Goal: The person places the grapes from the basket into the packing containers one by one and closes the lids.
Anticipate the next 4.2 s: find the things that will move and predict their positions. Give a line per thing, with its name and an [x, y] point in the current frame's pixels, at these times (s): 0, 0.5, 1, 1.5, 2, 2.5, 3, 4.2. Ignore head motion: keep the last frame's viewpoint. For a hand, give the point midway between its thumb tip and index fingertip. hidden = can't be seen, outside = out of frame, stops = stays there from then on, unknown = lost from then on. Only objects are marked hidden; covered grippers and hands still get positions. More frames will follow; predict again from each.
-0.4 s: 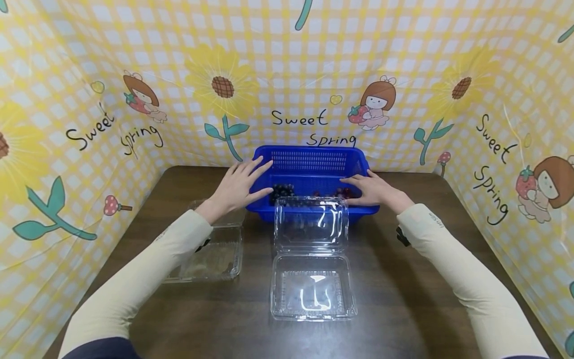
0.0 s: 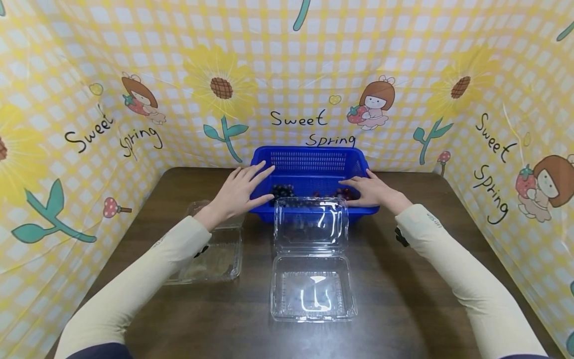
left hand: [264, 182] [265, 189] [265, 194] [266, 198] [267, 202] [267, 206] [268, 212] [272, 223]

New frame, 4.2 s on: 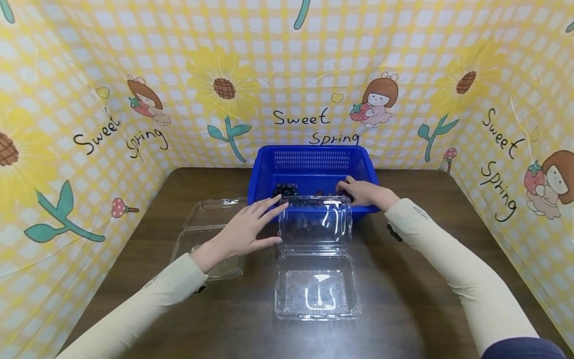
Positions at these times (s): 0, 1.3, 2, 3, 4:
left hand: [275, 222] [276, 237] unknown

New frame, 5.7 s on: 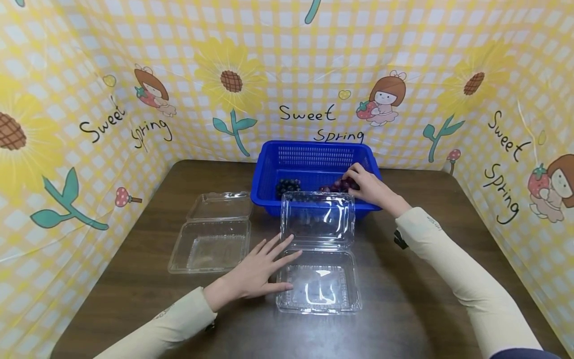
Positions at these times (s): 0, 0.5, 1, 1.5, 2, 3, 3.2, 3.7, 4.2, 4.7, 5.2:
bunch of red grapes: [342, 187] [342, 186] [343, 185] [347, 182] [351, 179] [357, 176] [358, 175] [361, 171] [364, 168] [368, 167] [370, 166]
right hand: [335, 185] [337, 182] [339, 181] [342, 177] [347, 174] [352, 169] [355, 168] [359, 163] [362, 160] [368, 159] [372, 159]

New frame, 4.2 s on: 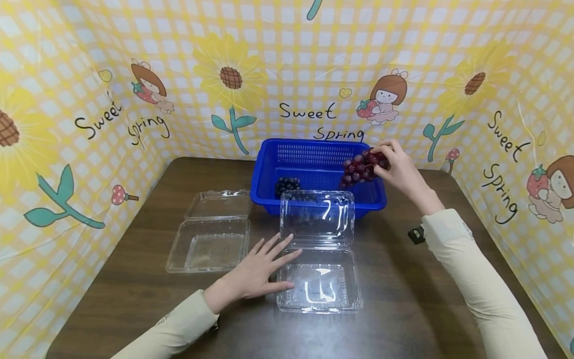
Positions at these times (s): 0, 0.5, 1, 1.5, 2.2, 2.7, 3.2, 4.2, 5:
bunch of red grapes: [364, 168] [368, 166] [371, 165] [374, 166] [375, 164] [376, 165] [377, 165] [379, 165] [382, 164]
right hand: [363, 159] [369, 158] [372, 158] [376, 158] [378, 158] [379, 159] [380, 158] [383, 159] [386, 157]

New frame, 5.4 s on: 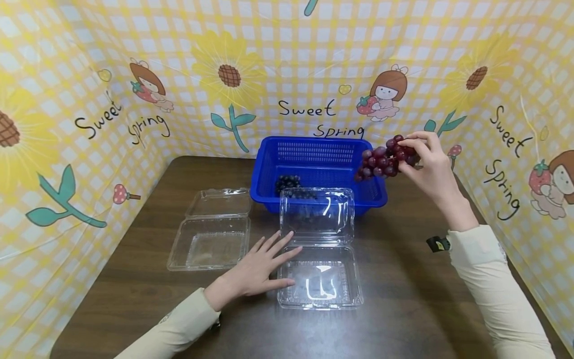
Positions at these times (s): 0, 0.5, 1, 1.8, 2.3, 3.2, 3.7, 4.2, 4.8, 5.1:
bunch of red grapes: [384, 160] [385, 160] [382, 162] [376, 165] [374, 167] [377, 165] [375, 168] [373, 171] [370, 176] [369, 179]
right hand: [390, 153] [391, 154] [388, 155] [382, 159] [381, 160] [384, 159] [383, 161] [382, 164] [378, 169] [377, 171]

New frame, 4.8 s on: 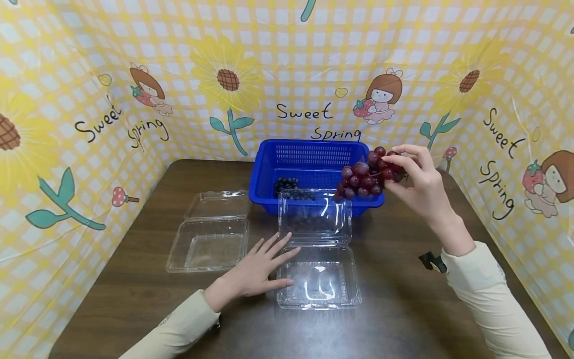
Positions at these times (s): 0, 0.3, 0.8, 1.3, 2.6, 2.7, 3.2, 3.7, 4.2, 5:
bunch of red grapes: [366, 177] [365, 179] [363, 184] [360, 189] [358, 203] [357, 204] [352, 211] [347, 213] [344, 217] [343, 221]
right hand: [374, 169] [373, 172] [370, 176] [369, 182] [363, 193] [362, 194] [356, 201] [351, 204] [349, 208] [347, 214]

